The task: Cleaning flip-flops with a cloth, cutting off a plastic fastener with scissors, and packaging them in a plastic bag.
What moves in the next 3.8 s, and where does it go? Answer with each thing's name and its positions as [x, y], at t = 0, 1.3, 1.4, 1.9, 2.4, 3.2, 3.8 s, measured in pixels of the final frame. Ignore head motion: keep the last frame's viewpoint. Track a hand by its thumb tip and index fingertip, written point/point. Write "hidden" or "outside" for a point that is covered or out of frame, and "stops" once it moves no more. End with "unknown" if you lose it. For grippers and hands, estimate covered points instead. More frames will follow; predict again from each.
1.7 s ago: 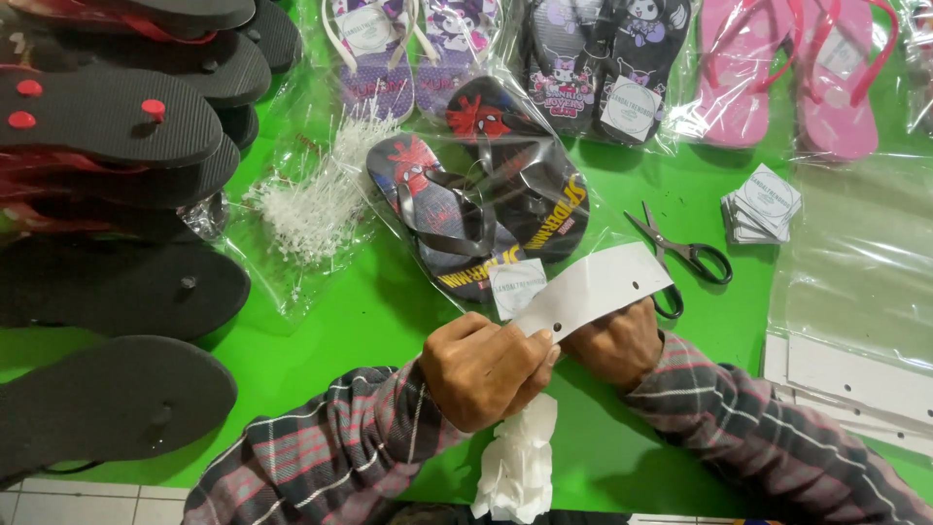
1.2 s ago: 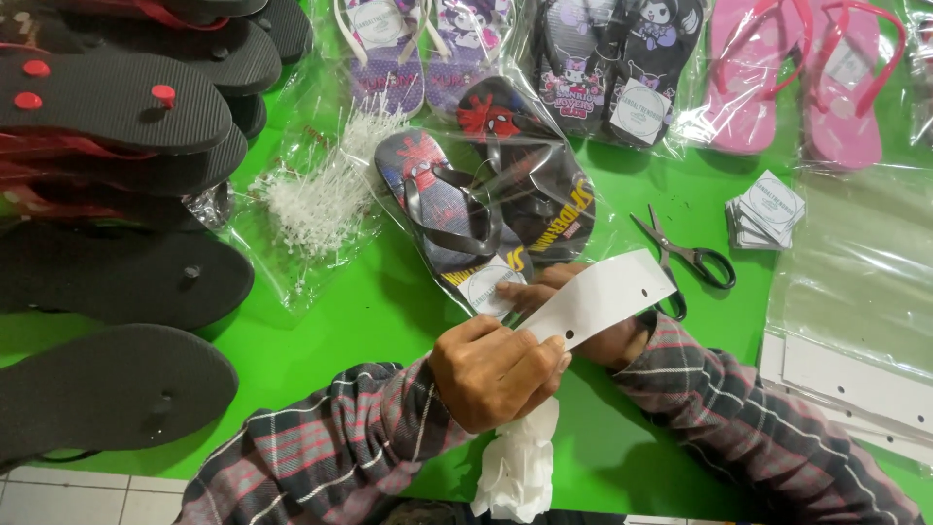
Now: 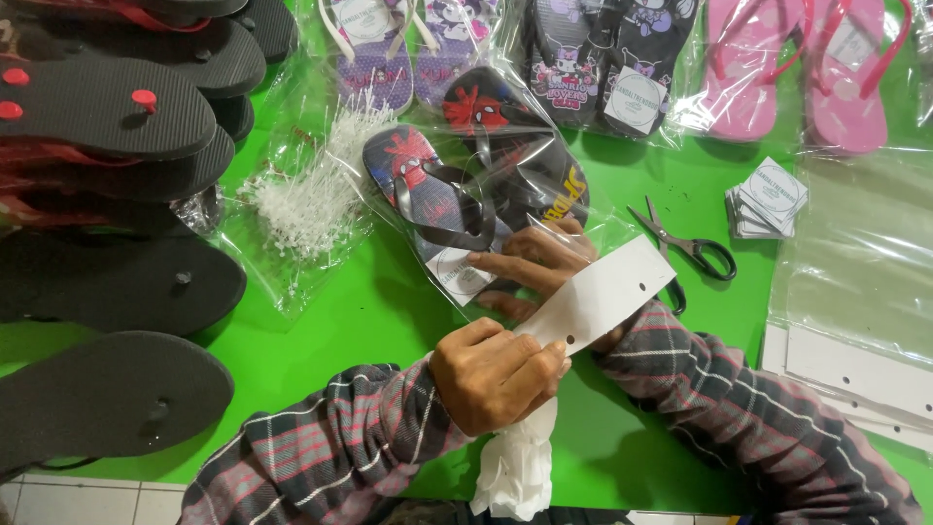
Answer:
small white label card: [461, 273] [441, 225] [443, 224] [429, 218] [435, 218] stops
left hand: [561, 355]/[556, 354] [561, 364]/[558, 355] [559, 359]/[557, 353] [559, 351]/[555, 351] [559, 352]/[555, 351] [563, 362]/[557, 357] [592, 404]/[562, 339]
right hand: [478, 300]/[473, 261] [462, 285]/[471, 228] [452, 284]/[472, 232] [449, 275]/[442, 215] [449, 263]/[459, 232] [484, 302]/[479, 231] [624, 342]/[581, 309]

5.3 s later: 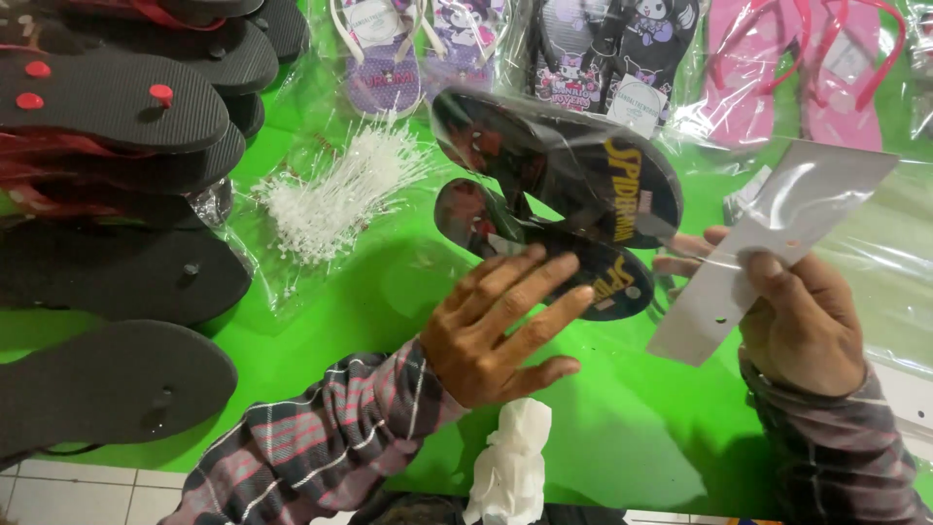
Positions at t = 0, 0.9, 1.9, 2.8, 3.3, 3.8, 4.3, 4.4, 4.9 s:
clear bag with Spider-Man flip-flops: [583, 211] [583, 197] [516, 167] [521, 65] [439, 45] [443, 32] [439, 46] stops
small white label card: hidden [600, 281] [577, 202] [596, 38] [497, 36] outside [514, 4] stops
crumpled white cloth: [512, 464] [512, 464] [512, 464] [512, 464] [512, 464] [512, 464] [512, 464] [512, 464] [581, 199]
left hand: [580, 366]/[584, 293] [485, 256]/[488, 222] [452, 225]/[439, 184] [453, 216]/[376, 118] [504, 253]/[440, 163] [518, 276]/[484, 190] [461, 239]/[462, 193] [460, 238]/[461, 196] [461, 232]/[464, 188]
right hand: [765, 262]/[722, 239] [787, 162]/[875, 37] [558, 273]/[566, 232] [554, 133]/[565, 110] [498, 153]/[549, 54] [507, 75]/[512, 59] [499, 271]/[498, 240] [531, 455]/[491, 392] [605, 210]/[588, 197]

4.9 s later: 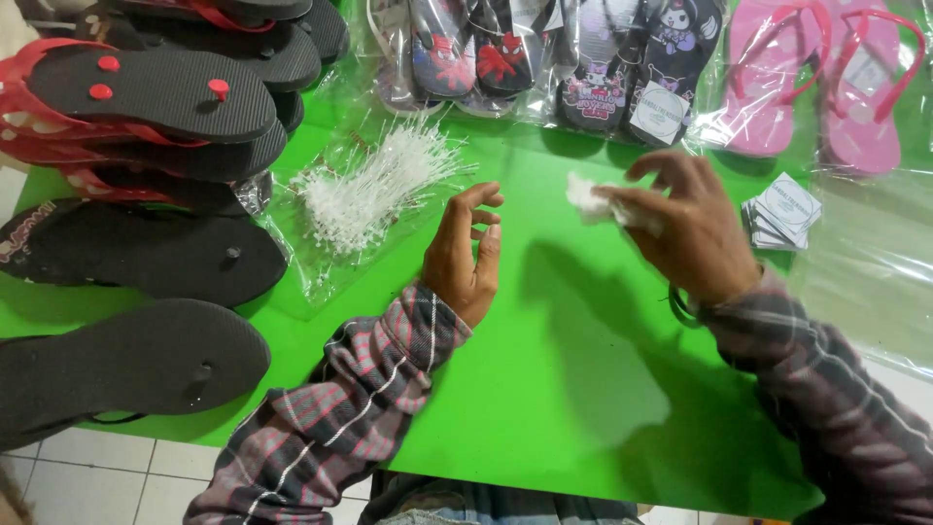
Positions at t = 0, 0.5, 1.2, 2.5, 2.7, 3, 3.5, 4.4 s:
crumpled white cloth: [602, 201] [520, 393] [499, 186] [343, 254] [436, 416] [353, 120] [373, 369] [732, 174]
bag of white plastic fasteners: [367, 193] [367, 193] [365, 184] [104, 168] [98, 178] [96, 148] [187, 93] [388, 200]
black-handled scissors: [681, 303] [681, 303] [681, 303] [681, 303] [681, 303] [681, 303] [681, 303] [673, 276]
left hand: [489, 227]/[493, 184] [462, 210]/[461, 174] [422, 247]/[394, 160] outside outside [36, 216]/outside [194, 162]/[180, 169] [643, 255]/[650, 254]
right hand: [627, 211]/[611, 198] [555, 392]/[536, 396] [509, 209]/[501, 194] [366, 259]/[340, 250] [447, 407]/[437, 419] [385, 136]/[352, 122] [410, 364]/[383, 359] [749, 183]/[749, 170]

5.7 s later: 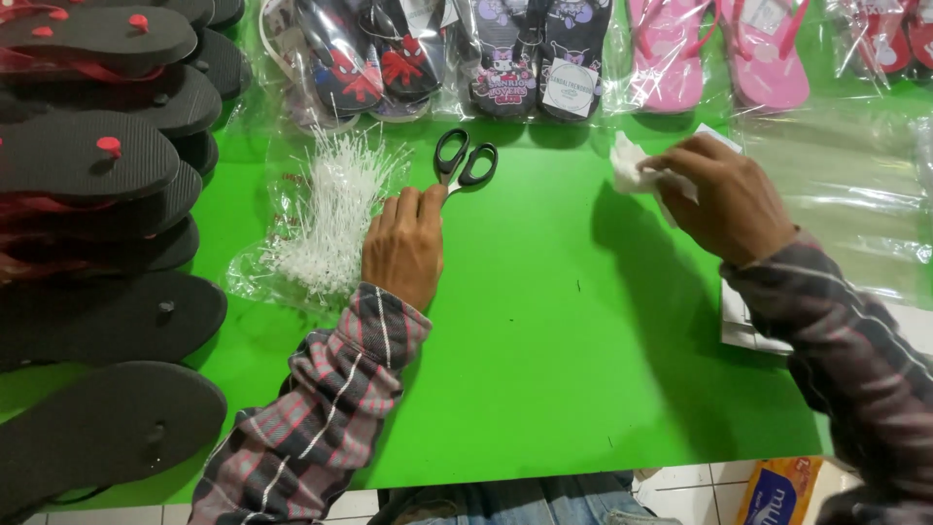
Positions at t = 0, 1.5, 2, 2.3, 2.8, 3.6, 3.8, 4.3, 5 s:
crumpled white cloth: [639, 169] [608, 363] [678, 225] [668, 336] [705, 432] [467, 479] [532, 225] [607, 137] [620, 151]
black-handled scissors: [456, 172] [455, 175] [456, 175] [454, 173] [453, 177] [453, 177] [451, 174] [448, 176] [476, 212]
left hand: [430, 218]/[435, 191] [439, 214]/[439, 194] [441, 216]/[438, 192] [441, 217]/[437, 191] [451, 206]/[423, 181] [439, 194]/[426, 175] [450, 214]/[439, 190] [437, 227]/[410, 197] [421, 218]/[421, 220]
right hand: [657, 186]/[650, 170] [648, 366]/[623, 364] [700, 236]/[694, 224] [700, 344]/[680, 333] [760, 466]/[724, 452] [509, 460]/[481, 477] [564, 232]/[552, 226] [636, 142]/[623, 116] [500, 215]/[478, 201]

